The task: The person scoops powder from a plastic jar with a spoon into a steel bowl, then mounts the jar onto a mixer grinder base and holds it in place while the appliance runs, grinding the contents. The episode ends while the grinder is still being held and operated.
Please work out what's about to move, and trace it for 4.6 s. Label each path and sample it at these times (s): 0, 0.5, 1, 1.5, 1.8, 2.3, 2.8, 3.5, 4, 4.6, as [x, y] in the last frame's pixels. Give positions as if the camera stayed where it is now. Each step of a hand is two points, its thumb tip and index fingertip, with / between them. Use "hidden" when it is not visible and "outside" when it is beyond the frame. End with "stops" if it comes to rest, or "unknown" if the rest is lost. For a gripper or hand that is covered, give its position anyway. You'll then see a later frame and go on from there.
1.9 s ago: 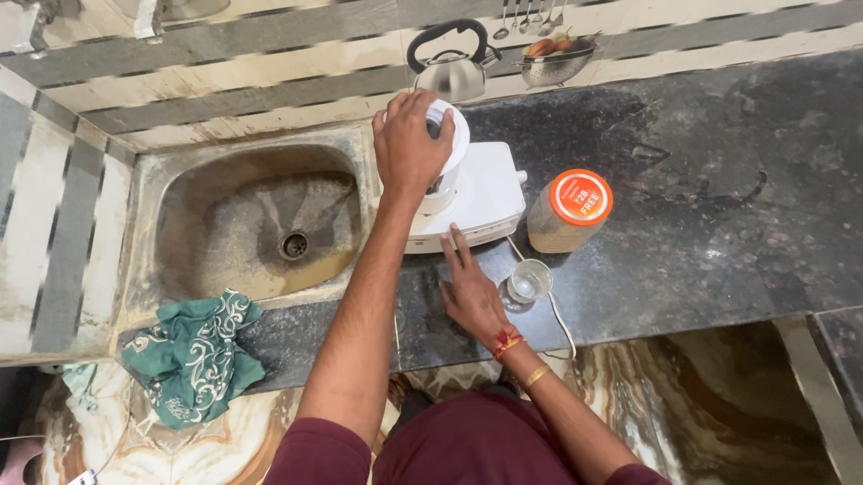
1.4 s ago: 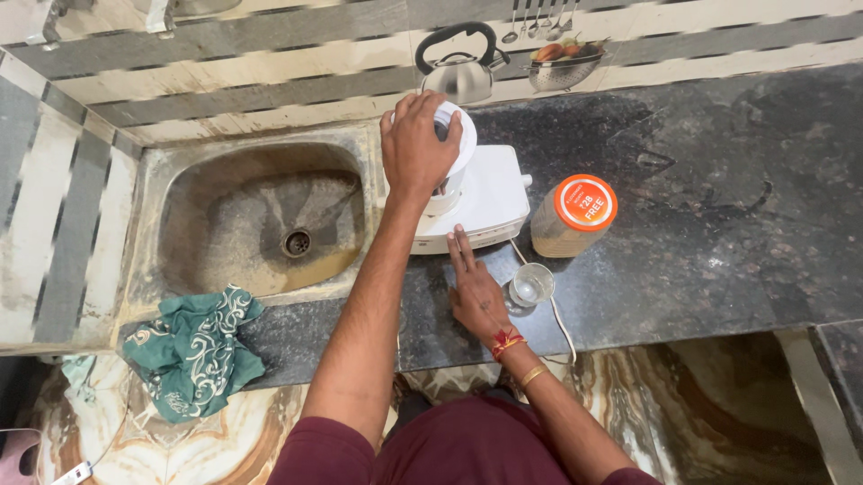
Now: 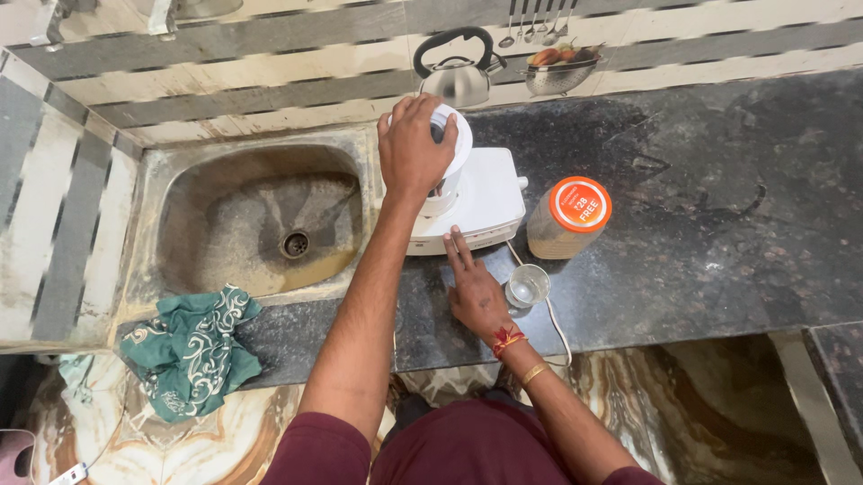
right hand: [455, 294]/[451, 234] [454, 295]/[451, 234] [455, 295]/[453, 234] [452, 305]/[460, 250] [466, 285]/[492, 236] [468, 285]/[490, 233] [463, 278]/[474, 242] [456, 292]/[454, 232] stops

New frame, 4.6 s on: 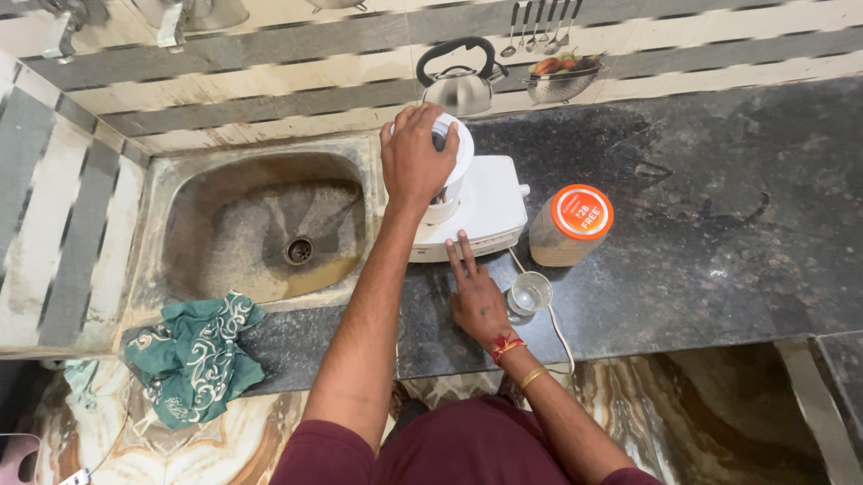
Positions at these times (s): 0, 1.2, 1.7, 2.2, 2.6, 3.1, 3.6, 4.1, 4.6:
right hand: [459, 300]/[453, 240] [459, 300]/[452, 239] [460, 301]/[453, 240] [459, 305]/[461, 245] [467, 300]/[487, 248] [463, 286]/[479, 241] [456, 301]/[452, 240] stops

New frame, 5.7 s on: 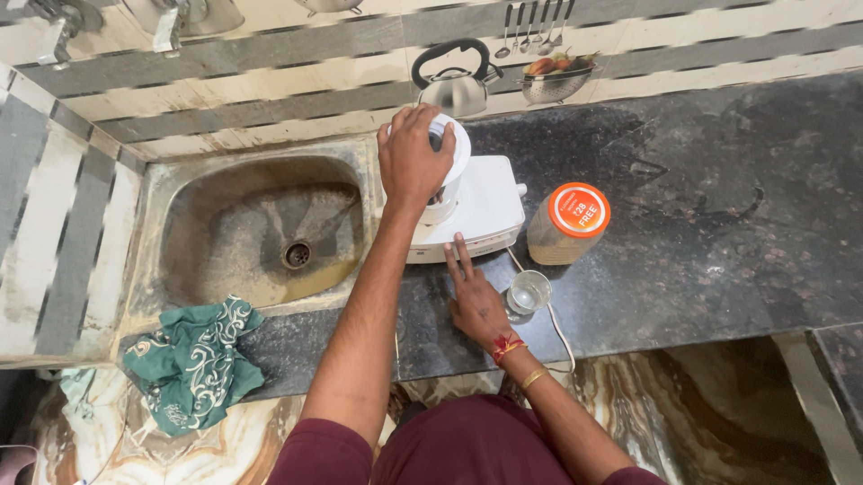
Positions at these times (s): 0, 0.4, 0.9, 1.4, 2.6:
right hand: [457, 306]/[453, 243] [462, 307]/[486, 256] [476, 281]/[506, 238] [449, 294]/[462, 248] [453, 304]/[450, 240]

